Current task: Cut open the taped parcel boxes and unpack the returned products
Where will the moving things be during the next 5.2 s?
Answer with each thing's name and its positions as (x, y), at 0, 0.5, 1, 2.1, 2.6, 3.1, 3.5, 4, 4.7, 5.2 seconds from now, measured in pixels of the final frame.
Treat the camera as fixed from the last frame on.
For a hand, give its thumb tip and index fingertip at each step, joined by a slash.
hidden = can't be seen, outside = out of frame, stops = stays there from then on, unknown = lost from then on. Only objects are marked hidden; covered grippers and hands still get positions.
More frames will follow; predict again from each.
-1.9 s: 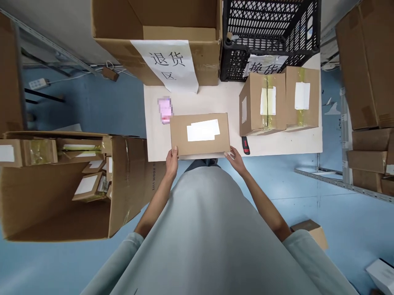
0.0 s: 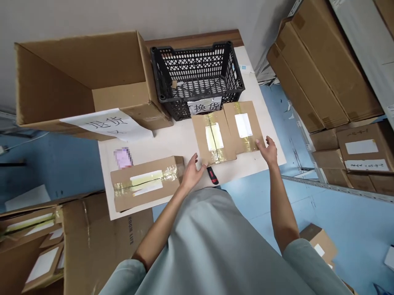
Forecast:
long taped cardboard parcel box: (148, 183) (148, 183) (148, 183) (157, 180) (158, 180) (157, 180) (156, 179) (159, 178) (161, 179) (156, 184)
red and black utility knife: (212, 175) (212, 175) (212, 175) (205, 192) (134, 192) (127, 191) (127, 192) (132, 189) (183, 175) (185, 175)
left hand: (206, 163)/(199, 153) (209, 154)/(203, 148) unknown
right hand: (255, 140)/(264, 136) (252, 138)/(251, 133) (240, 139)/(243, 133) (202, 191)/(206, 191) (127, 197)/(144, 195) (121, 197)/(138, 188) (121, 196)/(138, 187) (128, 193)/(140, 187) (188, 176)/(191, 177) (194, 176)/(195, 178)

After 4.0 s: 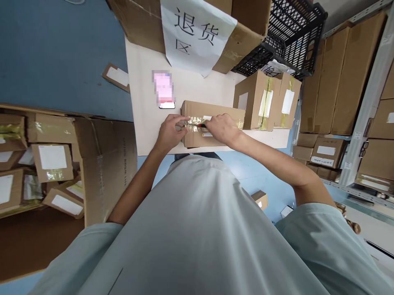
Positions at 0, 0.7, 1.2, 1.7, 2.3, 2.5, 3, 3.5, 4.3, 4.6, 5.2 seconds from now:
long taped cardboard parcel box: (211, 125) (206, 127) (199, 130) (196, 129) (185, 130) (180, 130) (191, 128) (210, 125) (214, 127) (214, 126) (213, 130)
red and black utility knife: (204, 125) (245, 129) (246, 130) (247, 131) (246, 134) (234, 134) (235, 136) (241, 127) (201, 134) (198, 135) (196, 148)
left hand: (188, 128)/(189, 119) (191, 127)/(186, 121) (187, 130)/(182, 124) (183, 130)/(178, 124) (159, 126)/(156, 118) (146, 125)/(143, 117) (188, 134)/(182, 112) (188, 113)/(184, 96) (196, 110)/(195, 101) stops
right hand: (204, 128)/(208, 127) (250, 131)/(247, 134) (253, 133)/(250, 136) (251, 133)/(249, 133) (243, 133)/(236, 133) (229, 133)/(226, 132) (225, 134)/(225, 135) (234, 129)/(236, 129) (202, 141)/(202, 125) (198, 143)/(199, 126) (200, 167)/(197, 146)

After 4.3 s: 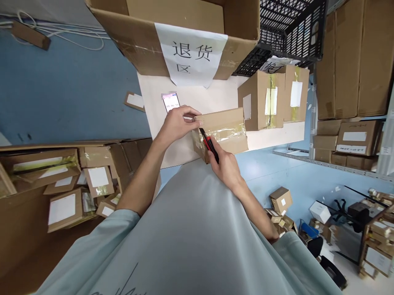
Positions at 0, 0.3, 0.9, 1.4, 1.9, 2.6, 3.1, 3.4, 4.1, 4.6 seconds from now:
red and black utility knife: (209, 145) (207, 146) (207, 158) (223, 164) (257, 137) (249, 133) (245, 132) (247, 145) stops
left hand: (202, 124)/(200, 116) (202, 123)/(199, 116) (200, 124)/(199, 118) (199, 117)/(197, 112) (240, 130)/(242, 123) (239, 131)/(241, 123) (237, 132)/(241, 123) (237, 134)/(241, 125) (237, 133)/(239, 126) (237, 133)/(238, 126)
right hand: (211, 152)/(210, 135) (208, 154)/(207, 137) (213, 175)/(208, 156) (228, 171)/(220, 155) (258, 145)/(256, 129) (253, 139)/(248, 126) (249, 148)/(246, 129) (251, 159)/(247, 141) (255, 151)/(250, 137) (255, 153)/(247, 139)

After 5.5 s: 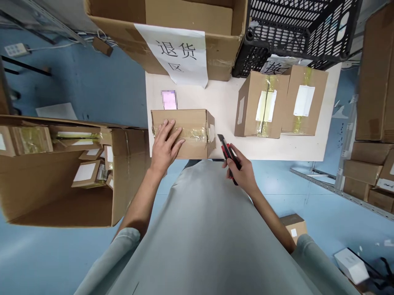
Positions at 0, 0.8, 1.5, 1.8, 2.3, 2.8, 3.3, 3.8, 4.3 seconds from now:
long taped cardboard parcel box: (183, 134) (159, 137) (181, 138) (178, 139) (177, 138) (179, 139) (181, 139) (186, 139) (186, 138)
red and black utility knife: (230, 154) (212, 133) (190, 138) (173, 143) (168, 142) (166, 142) (207, 139) (224, 139) (228, 140)
left hand: (184, 141)/(182, 128) (133, 149)/(134, 130) (159, 145)/(156, 130) (158, 145)/(163, 135) (159, 145)/(163, 135) (160, 144)/(164, 134) (159, 143)/(163, 135) (160, 142)/(160, 134) (164, 139)/(162, 132)
right hand: (226, 156)/(225, 147) (205, 130)/(208, 133) (187, 142)/(194, 141) (170, 147)/(178, 141) (167, 146)/(175, 139) (170, 142)/(172, 138) (210, 142)/(214, 140) (231, 141)/(231, 139) (232, 142)/(232, 142)

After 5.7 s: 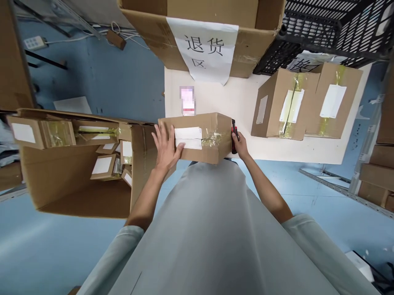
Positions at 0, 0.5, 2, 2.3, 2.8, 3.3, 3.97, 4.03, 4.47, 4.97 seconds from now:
long taped cardboard parcel box: (196, 138) (200, 140) (227, 134) (227, 135) (228, 135) (228, 137) (230, 132) (230, 132) (230, 134) (230, 139)
red and black utility knife: (234, 136) (243, 140) (210, 145) (206, 149) (207, 152) (201, 151) (212, 145) (212, 145) (206, 142) (208, 147)
left hand: (186, 145)/(173, 122) (202, 163)/(188, 130) (208, 123)/(210, 116) (205, 124)/(210, 118) (208, 122)/(211, 117) (206, 121)/(211, 117) (210, 116)/(212, 110) (210, 116)/(212, 110) (208, 119)/(213, 114) (211, 120)/(215, 118)
right hand: (232, 131)/(230, 135) (240, 138)/(239, 137) (207, 150)/(213, 137) (206, 156)/(212, 145) (206, 158)/(211, 144) (202, 165)/(203, 153) (211, 150)/(216, 136) (210, 150)/(216, 136) (208, 154)/(214, 139) (209, 161)/(211, 154)

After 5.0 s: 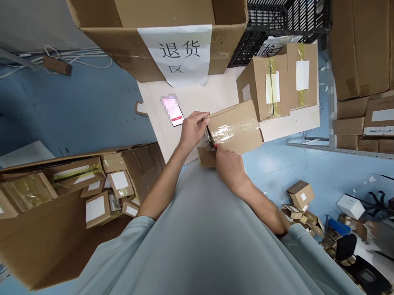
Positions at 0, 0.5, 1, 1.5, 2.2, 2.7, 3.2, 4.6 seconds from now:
long taped cardboard parcel box: (233, 131) (232, 128) (233, 126) (231, 126) (227, 125) (234, 127) (239, 126) (201, 138)
red and black utility knife: (215, 145) (261, 134) (276, 121) (266, 121) (278, 136) (294, 109) (275, 89) (276, 97)
left hand: (210, 118)/(212, 116) (214, 111)/(210, 106) (250, 126)/(253, 115) (250, 126)/(253, 114) (245, 124)/(251, 112) (249, 126)/(251, 115) (225, 130)/(220, 115) (175, 144)/(169, 138)
right hand: (221, 157)/(219, 151) (258, 140)/(255, 129) (270, 130)/(262, 119) (264, 131)/(258, 120) (275, 149)/(276, 139) (287, 118)/(285, 106) (274, 97)/(274, 87) (242, 112)/(242, 111)

